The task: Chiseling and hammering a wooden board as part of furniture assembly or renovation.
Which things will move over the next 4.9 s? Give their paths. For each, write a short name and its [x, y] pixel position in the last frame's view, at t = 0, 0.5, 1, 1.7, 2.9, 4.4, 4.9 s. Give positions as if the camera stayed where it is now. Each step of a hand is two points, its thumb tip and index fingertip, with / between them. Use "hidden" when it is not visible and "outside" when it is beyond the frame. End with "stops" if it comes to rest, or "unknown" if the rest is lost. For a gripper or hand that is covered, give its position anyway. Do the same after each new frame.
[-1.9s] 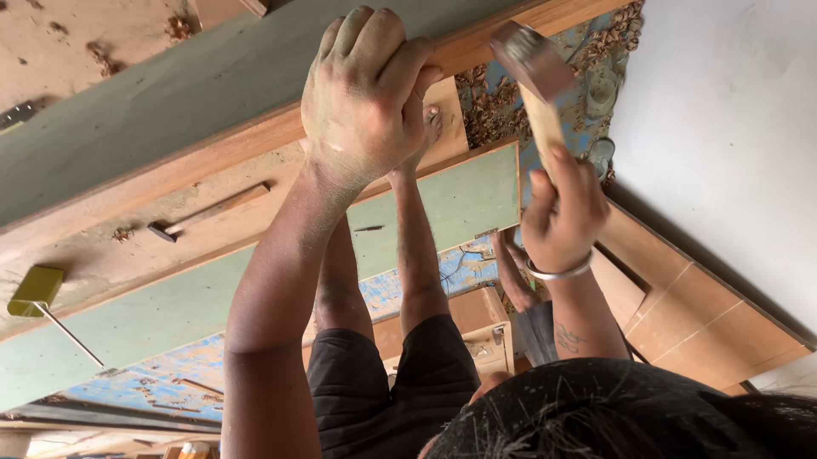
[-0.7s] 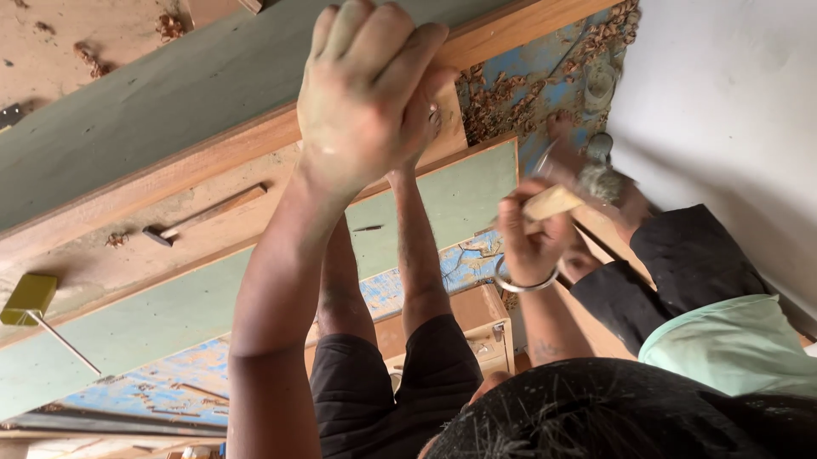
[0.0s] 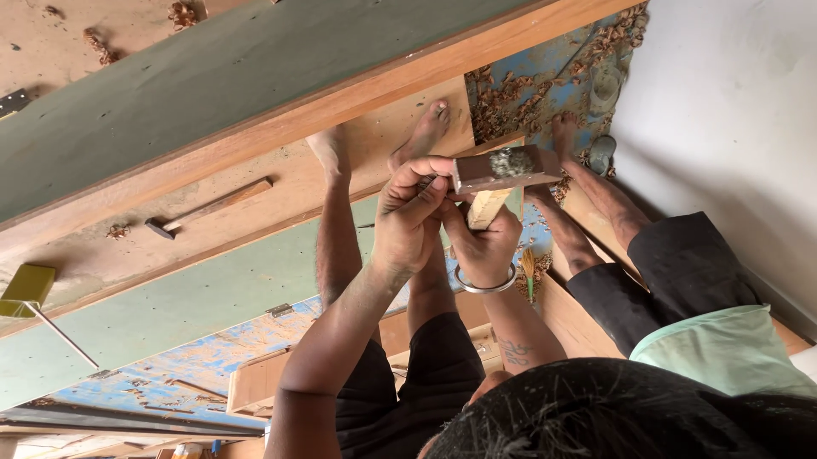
square-headed hammer with pale wooden handle: [490, 199] [512, 197] [515, 177] [493, 147] [456, 157] [483, 162] [513, 199]
small thin nail: [437, 182] [447, 191] hidden hidden [367, 65] stops
left hand: [438, 182]/[446, 168] [432, 175]/[444, 172] [437, 199]/[460, 187] [348, 86]/[360, 72] [351, 65]/[348, 35] [342, 82]/[335, 61] [341, 83]/[334, 53]
right hand: [443, 203]/[448, 199] [458, 201]/[458, 198] [465, 208]/[463, 204] [471, 201]/[494, 164] [469, 209]/[478, 206] [473, 194]/[482, 170] [494, 221]/[530, 220]

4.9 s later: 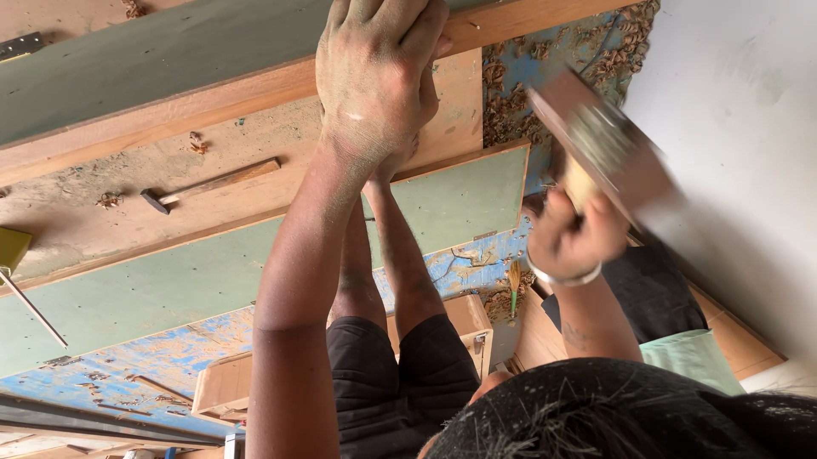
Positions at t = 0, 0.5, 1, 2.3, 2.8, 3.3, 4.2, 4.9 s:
square-headed hammer with pale wooden handle: [587, 172] [528, 94] [587, 170] [543, 131] [542, 121] [495, 205] [521, 202] [559, 165]
small thin nail: hidden hidden hidden hidden hidden [459, 201] [476, 210] hidden
left hand: [429, 45]/[436, 11] [422, 47]/[439, 10] [431, 43]/[437, 9] [421, 40]/[437, 1] [425, 27]/[429, 17] [457, 187]/[466, 174] [468, 209]/[474, 202] [484, 155]/[491, 151]
right hand: [560, 193]/[606, 191] [530, 154]/[550, 128] [549, 177]/[589, 165] [529, 158]/[544, 134] [532, 156]/[543, 136] [459, 212]/[465, 200] [479, 221]/[482, 217] [515, 193]/[505, 192]

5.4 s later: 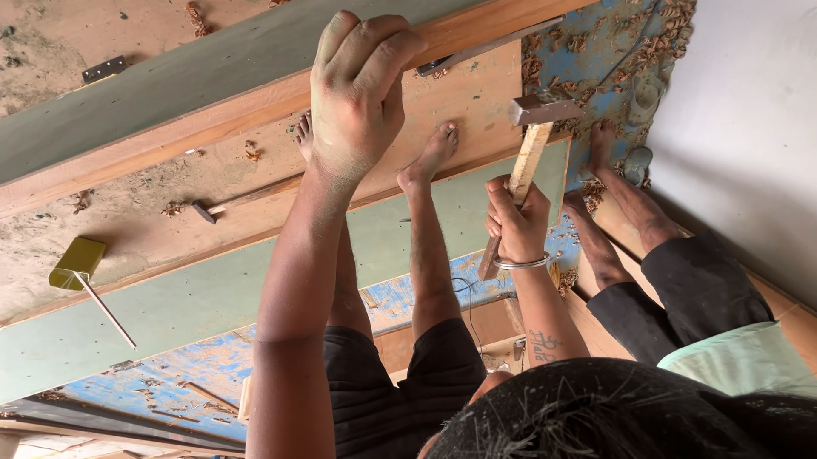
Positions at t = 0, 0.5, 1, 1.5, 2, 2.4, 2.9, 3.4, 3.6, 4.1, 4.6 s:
square-headed hammer with pale wooden handle: [529, 156] [501, 130] [501, 148] [521, 124] [512, 135] [508, 134] [510, 137] [527, 149] [498, 124] [522, 150] [508, 135]
left hand: [394, 59]/[416, 43] [405, 47]/[408, 23] [406, 49]/[407, 35] [362, 76]/[347, 65] [386, 100]/[355, 63] [392, 93]/[360, 62] [398, 88]/[365, 56] [396, 87]/[364, 58] stops
right hand: [494, 183]/[495, 190] [501, 174]/[521, 154] [500, 183]/[518, 168] [507, 184]/[534, 158] [497, 192]/[523, 163] [495, 189]/[520, 161] [494, 191]/[520, 162] [518, 185]/[540, 175] [514, 163]/[511, 143] [520, 181]/[538, 171] [522, 170]/[520, 147]

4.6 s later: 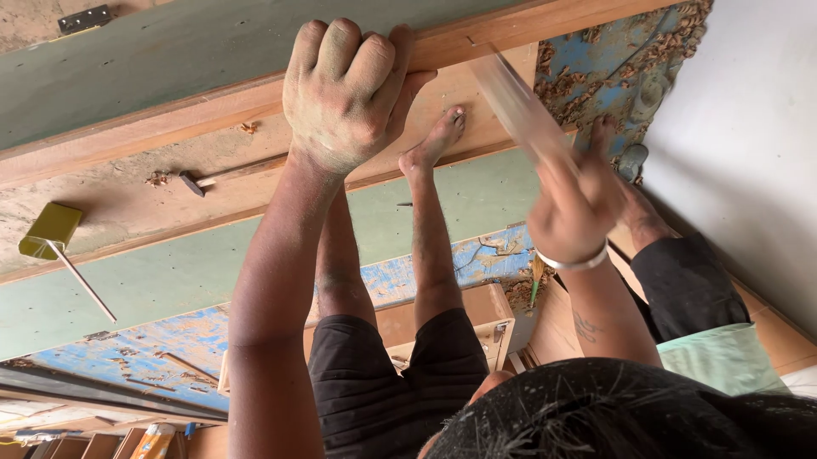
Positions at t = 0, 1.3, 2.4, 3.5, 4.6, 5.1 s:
square-headed hammer with pale wooden handle: [536, 131] [532, 129] [536, 114] [515, 205] [502, 243] [512, 231]
small thin nail: hidden hidden hidden hidden [473, 228] [488, 246]
left hand: [416, 75]/[394, 35] [417, 72]/[396, 36] [424, 82]/[401, 41] [455, 119]/[437, 75] [457, 222]/[461, 213] [466, 263]/[490, 240]
right hand: [547, 170]/[550, 146] [549, 164]/[543, 141] [540, 170]/[554, 143] [507, 235]/[525, 218] [467, 247]/[468, 243] [480, 255]/[477, 246]

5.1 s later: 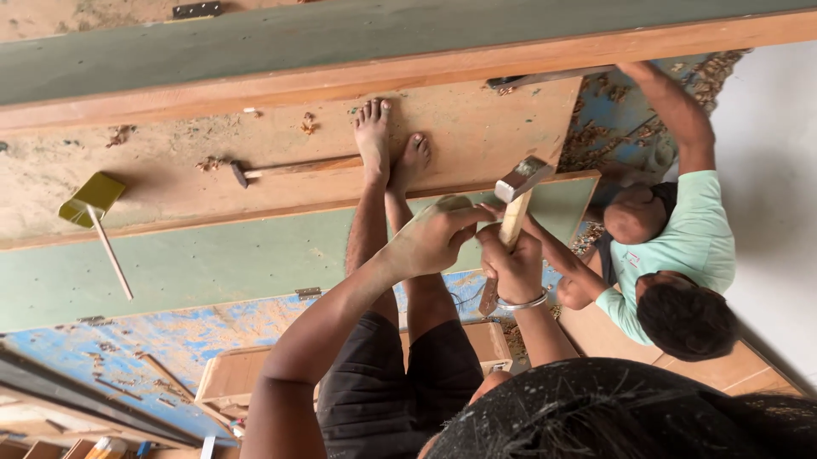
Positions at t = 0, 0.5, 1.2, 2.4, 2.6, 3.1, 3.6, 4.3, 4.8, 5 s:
square-headed hammer with pale wooden handle: [513, 217] [540, 208] [557, 187] [529, 127] [561, 129] [586, 132] [580, 139] [585, 199] [541, 133] [592, 201]
small thin nail: [493, 217] hidden hidden hidden [492, 58] stops
left hand: [470, 237]/[494, 216] [476, 68]/[488, 64] [461, 73]/[483, 58] [447, 75]/[486, 18] [453, 68]/[471, 34] [420, 110]/[429, 56] [419, 103]/[436, 52] [410, 111]/[435, 54] stops
right hand: [482, 235]/[480, 228] [515, 223]/[511, 228] [530, 218]/[550, 193] [536, 183]/[550, 159] [546, 179]/[571, 158] [558, 189]/[593, 167] [552, 195]/[586, 171] [557, 200]/[578, 173] [550, 181]/[566, 158] [556, 189]/[580, 181]

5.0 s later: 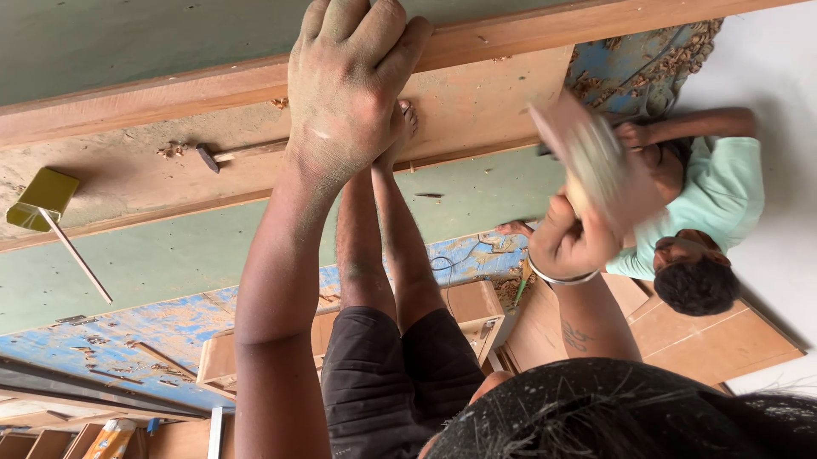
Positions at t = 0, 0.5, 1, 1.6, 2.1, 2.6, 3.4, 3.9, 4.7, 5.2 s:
square-headed hammer with pale wooden handle: [590, 191] [535, 110] [596, 204] [568, 144] [524, 112] [560, 131] [531, 223] [473, 205] [481, 185] [545, 175]
small thin nail: hidden hidden hidden hidden hidden hidden hidden [430, 199] [446, 211] hidden
left hand: [384, 101]/[412, 32] [383, 89]/[411, 31] [375, 94]/[406, 28] [374, 97]/[404, 28] [368, 96]/[399, 32] [369, 83]/[404, 25] [422, 143]/[431, 114] [417, 194]/[427, 187] [437, 222]/[446, 203] [433, 70]/[466, 55]
right hand: [550, 178]/[578, 171] [538, 165]/[548, 149] [548, 181]/[559, 158] [545, 171]/[559, 147] [539, 164]/[551, 141] [543, 165]/[563, 147] [464, 213]/[469, 202] [432, 208]/[439, 200] [448, 212]/[448, 211] [508, 194]/[506, 196]

